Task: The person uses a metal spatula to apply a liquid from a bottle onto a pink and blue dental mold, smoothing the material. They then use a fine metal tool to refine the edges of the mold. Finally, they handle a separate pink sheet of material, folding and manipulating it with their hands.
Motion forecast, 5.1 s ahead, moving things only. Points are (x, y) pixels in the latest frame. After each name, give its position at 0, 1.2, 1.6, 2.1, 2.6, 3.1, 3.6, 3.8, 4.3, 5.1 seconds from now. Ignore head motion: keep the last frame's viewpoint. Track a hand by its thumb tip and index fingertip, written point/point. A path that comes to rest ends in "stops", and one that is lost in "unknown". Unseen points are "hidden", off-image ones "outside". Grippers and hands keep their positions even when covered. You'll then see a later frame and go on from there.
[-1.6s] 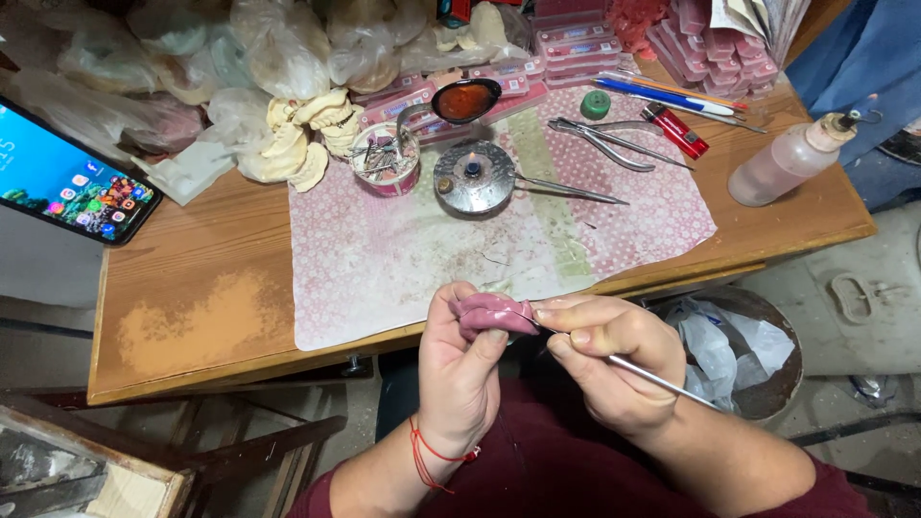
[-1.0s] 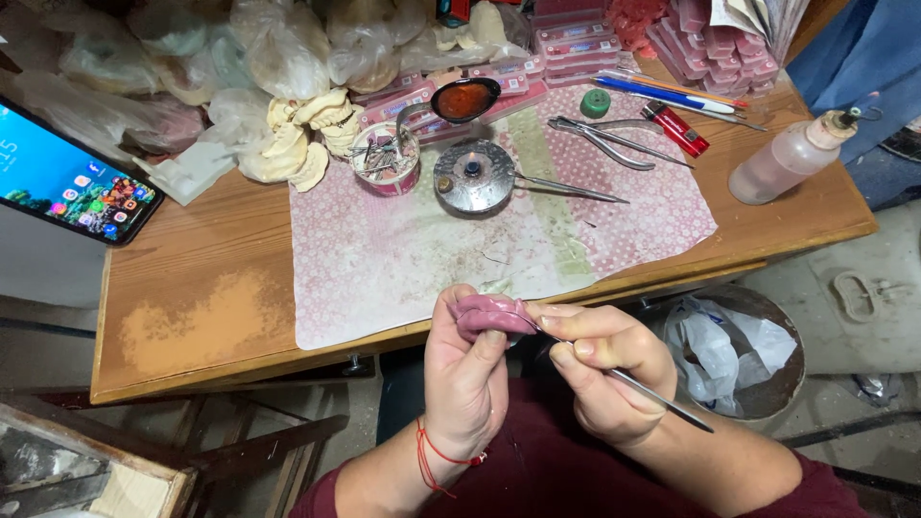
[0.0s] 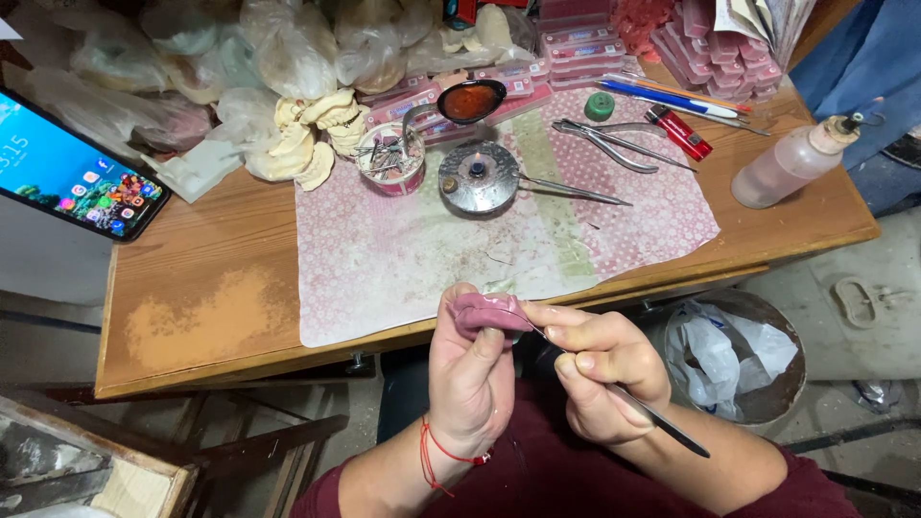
pink and blue dental mold: (489, 312) (500, 316) (505, 312) (521, 338) (534, 334) (531, 316) (507, 282) (519, 268) (504, 261) (505, 265)
flat-handled metal scalpel: (622, 391) (633, 322) (661, 326) (866, 297) (857, 268) (849, 243) (750, 279) (663, 317) (646, 321) (642, 325)
translucent plastic bottle with nozzle: (790, 163) (790, 163) (790, 163) (790, 163) (790, 163) (790, 163) (708, 225) (599, 289) (580, 291) (577, 293)
long pink wax strip: hidden hidden (539, 307) (708, 285) hidden hidden hidden hidden hidden hidden
left hand: (496, 327)/(478, 303) (508, 333)/(478, 304) (521, 325)/(496, 298) (531, 341)/(512, 324) (546, 327)/(548, 318) (533, 317)/(514, 303) (515, 286)/(484, 262) (509, 272)/(499, 237) (518, 286)/(495, 251) (512, 292)/(488, 265)
right hand: (568, 364)/(582, 371) (586, 327)/(589, 310) (565, 326)/(630, 316) (770, 307)/(836, 296) (863, 329)/(886, 340) (773, 207)/(862, 203) (680, 257)/(746, 252) (585, 323)/(654, 305) (572, 320)/(635, 317) (567, 318)/(632, 324)

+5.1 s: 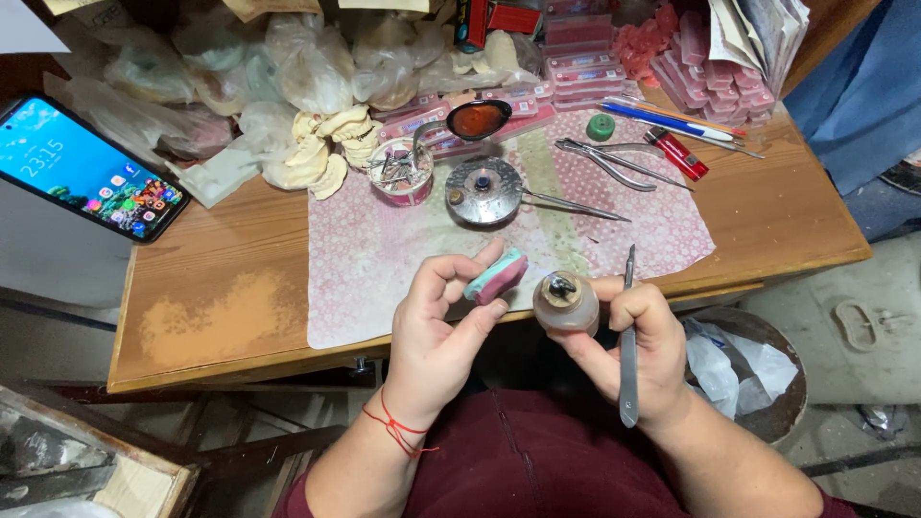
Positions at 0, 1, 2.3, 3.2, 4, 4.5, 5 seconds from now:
pink and blue dental mold: (498, 276) (487, 270) (497, 300) (516, 320) (513, 326) (514, 328) (526, 333)
flat-handled metal scalpel: (629, 338) (627, 343) (773, 289) (692, 324) (617, 383) (621, 372) (623, 370)
translucent plastic bottle with nozzle: (566, 305) (565, 311) (725, 235) (771, 184) stops
left hand: (505, 302)/(482, 276) (493, 294)/(462, 254) (493, 308)/(476, 277) (525, 314)/(509, 299) (523, 329)/(514, 307) (540, 338)/(518, 308) (528, 328)/(522, 308)
right hand: (557, 330)/(619, 337) (561, 331)/(621, 343) (706, 257)/(775, 265) (701, 318)/(676, 283) (554, 363)/(578, 358) (555, 356)/(577, 355) (567, 350)/(585, 348)

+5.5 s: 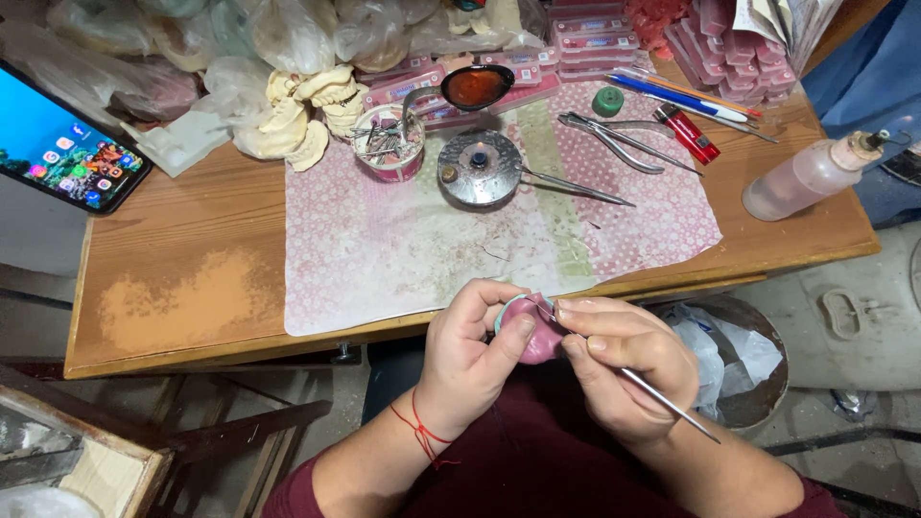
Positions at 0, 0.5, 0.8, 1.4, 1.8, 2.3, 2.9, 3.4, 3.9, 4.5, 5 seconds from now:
pink and blue dental mold: (528, 329) (526, 326) (521, 320) (512, 304) (505, 303) (501, 302) (496, 304) (494, 305) (497, 307) (478, 300) (480, 304)
flat-handled metal scalpel: (630, 374) (622, 375) (619, 372) (609, 355) (607, 354) (608, 360) (605, 372) (600, 382) (598, 388) (625, 380) (584, 348)
left hand: (528, 319)/(524, 300) (523, 320)/(518, 299) (518, 316)/(512, 295) (522, 312)/(510, 278) (512, 303)/(500, 271) (501, 298)/(488, 271) (493, 294)/(476, 276) (492, 297)/(473, 283) (494, 299)/(480, 288) (474, 291)/(459, 278) (492, 293)/(466, 285)
right hand: (568, 344)/(594, 351) (561, 342)/(587, 351) (558, 338)/(582, 350) (547, 321)/(568, 335) (543, 322)/(564, 337) (547, 330)/(566, 343) (555, 344)/(579, 356) (555, 356)/(572, 363) (562, 367)/(574, 368) (586, 368)/(608, 364) (520, 309)/(568, 333)

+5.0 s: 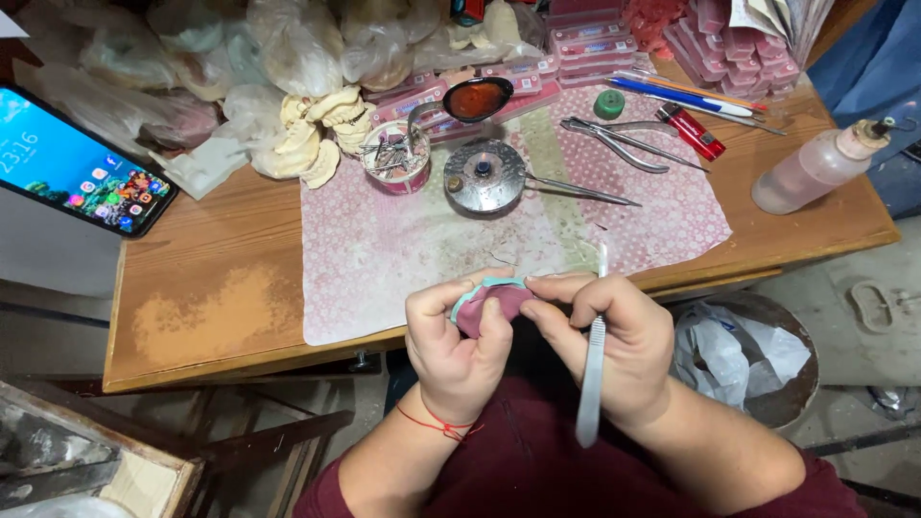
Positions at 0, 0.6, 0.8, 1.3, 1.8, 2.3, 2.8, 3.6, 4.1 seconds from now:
pink and blue dental mold: (489, 305) (510, 308) (509, 318) (569, 347) (559, 342) (519, 322) (479, 319) (460, 263) (447, 259)
flat-handled metal scalpel: (594, 345) (812, 362) (821, 379) (837, 408) (687, 391) (916, 394) (794, 350) (618, 159) (618, 159)
small pink wax scrap: hidden (668, 275) (798, 294) hidden hidden hidden hidden hidden hidden
left hand: (501, 294)/(474, 287) (520, 305)/(502, 285) (508, 313)/(504, 290) (567, 339)/(580, 319) (568, 341)/(569, 315) (528, 318)/(507, 289) (501, 321)/(495, 300) (488, 295)/(452, 247) (411, 264)/(404, 259)
right hand: (528, 309)/(576, 331) (689, 294)/(753, 297) (831, 300)/(891, 282) (723, 342)/(762, 361) (588, 334)/(632, 374) (863, 328)/(918, 347) (773, 318)/(809, 311) (662, 157)/(658, 150) (668, 135)/(646, 126)

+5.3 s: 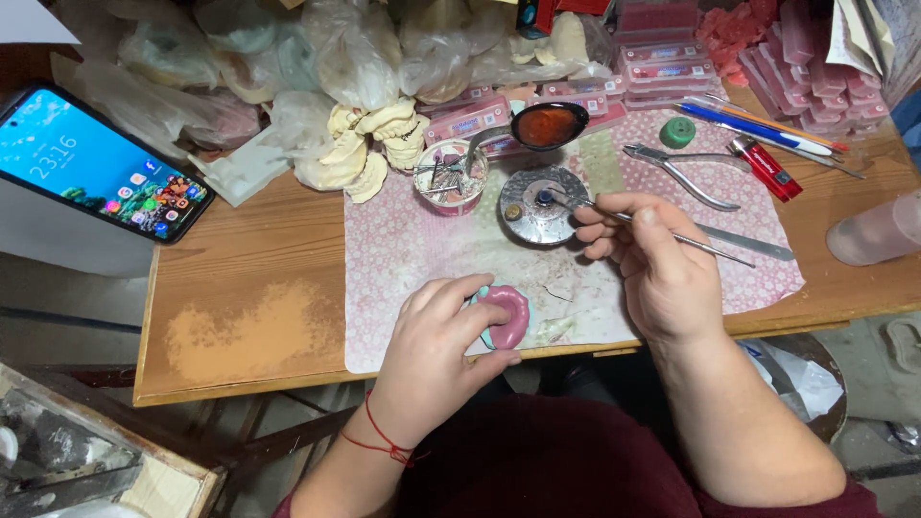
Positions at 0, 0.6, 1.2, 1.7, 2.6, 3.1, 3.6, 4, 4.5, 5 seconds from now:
pink and blue dental mold: (502, 315) (490, 302) (499, 300) (499, 298) stops
thin metal wax spatula: (655, 230) (655, 225) (652, 231) (651, 232) (650, 232) (649, 232) (650, 234) (609, 304) (609, 304) (623, 321)
left hand: (518, 356)/(502, 319) (516, 331)/(496, 304) (517, 337)/(504, 304) (519, 334)/(503, 304) (507, 331)/(505, 301) stops
right hand: (638, 211)/(601, 203) (649, 209)/(609, 208) (635, 227)/(607, 209) (633, 230)/(609, 211) (631, 228)/(608, 212) (635, 233)/(609, 210) (636, 231)/(608, 205) (574, 301)/(562, 298) (575, 296)/(560, 301) (587, 307)/(573, 319)

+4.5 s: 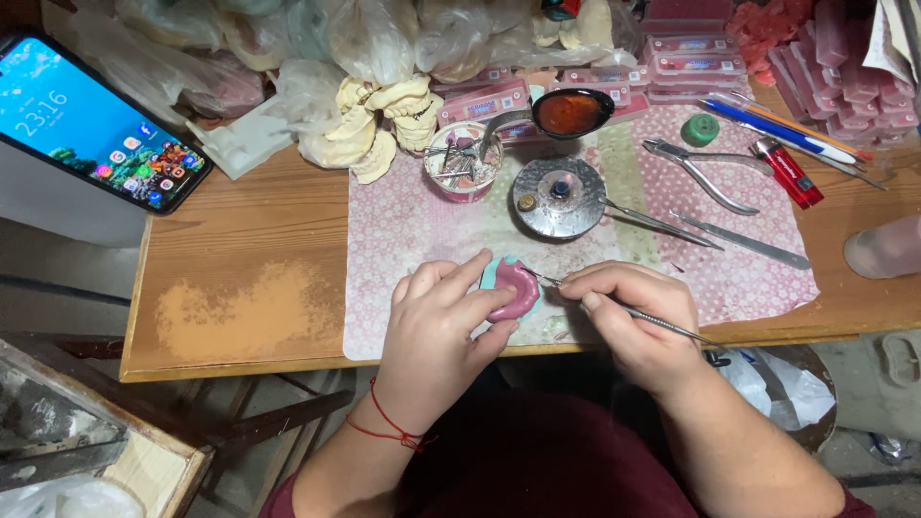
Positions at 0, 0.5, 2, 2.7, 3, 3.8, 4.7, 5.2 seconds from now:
pink and blue dental mold: (511, 288) (510, 289) (510, 289) (509, 289) (506, 296) (502, 302) (109, 492) (66, 514)
thin metal wax spatula: (622, 307) (636, 324) (606, 384) (644, 373) (673, 351) (712, 177) hidden hidden
left hand: (510, 321)/(511, 293) (510, 322)/(512, 295) (509, 319)/(506, 299) (507, 327)/(506, 298) (512, 333)/(508, 300) (507, 324)/(504, 308) (132, 498)/(120, 495) (117, 507)/outside
right hand: (585, 295)/(568, 300) (597, 308)/(582, 319) (556, 367)/(541, 365) (600, 354)/(569, 350) (686, 372)/(642, 330) (723, 184)/(717, 172) (352, 515)/(291, 498) outside

